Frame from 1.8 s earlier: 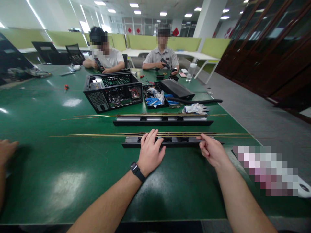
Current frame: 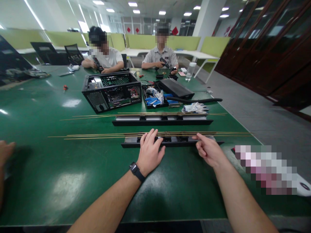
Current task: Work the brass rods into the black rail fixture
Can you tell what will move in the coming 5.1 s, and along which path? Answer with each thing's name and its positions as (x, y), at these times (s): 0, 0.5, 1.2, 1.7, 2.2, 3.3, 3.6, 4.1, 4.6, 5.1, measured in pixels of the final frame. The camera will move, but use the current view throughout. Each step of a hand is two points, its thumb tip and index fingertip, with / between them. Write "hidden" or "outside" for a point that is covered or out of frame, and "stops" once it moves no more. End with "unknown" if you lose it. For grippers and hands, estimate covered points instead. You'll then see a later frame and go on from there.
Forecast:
thin brass rod: (164, 137) (160, 136) (157, 136) (154, 136) (154, 136) (152, 136) (151, 136) stops

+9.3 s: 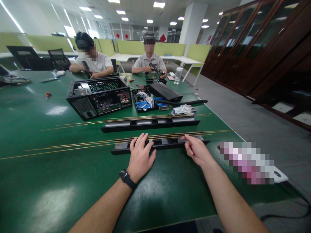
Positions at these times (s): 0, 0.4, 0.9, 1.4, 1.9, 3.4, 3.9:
right hand: (185, 134)/(182, 138) (185, 134)/(183, 138) (185, 134)/(182, 138) (186, 133)/(184, 136) (187, 132)/(186, 136) (190, 132)/(190, 136) (189, 132)/(189, 137)

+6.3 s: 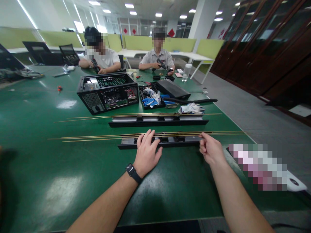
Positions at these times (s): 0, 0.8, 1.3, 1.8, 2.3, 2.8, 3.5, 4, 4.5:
thin brass rod: (164, 137) (167, 137) (168, 137) (168, 137) (171, 136) (173, 136) (172, 137) (176, 136) (178, 136)

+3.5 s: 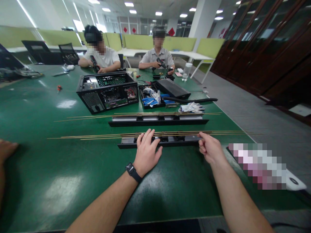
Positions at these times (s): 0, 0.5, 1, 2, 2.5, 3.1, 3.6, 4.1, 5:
thin brass rod: (173, 136) (176, 135) (178, 135) (180, 135) (182, 135) (185, 135) (182, 135) (178, 135) (172, 135)

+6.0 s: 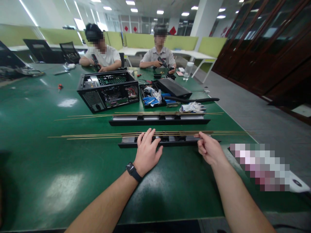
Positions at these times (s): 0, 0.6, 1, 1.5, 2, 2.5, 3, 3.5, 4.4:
thin brass rod: (166, 135) (163, 136) (161, 136) (158, 135) (155, 136) (153, 136) (152, 136) (150, 136) (147, 136)

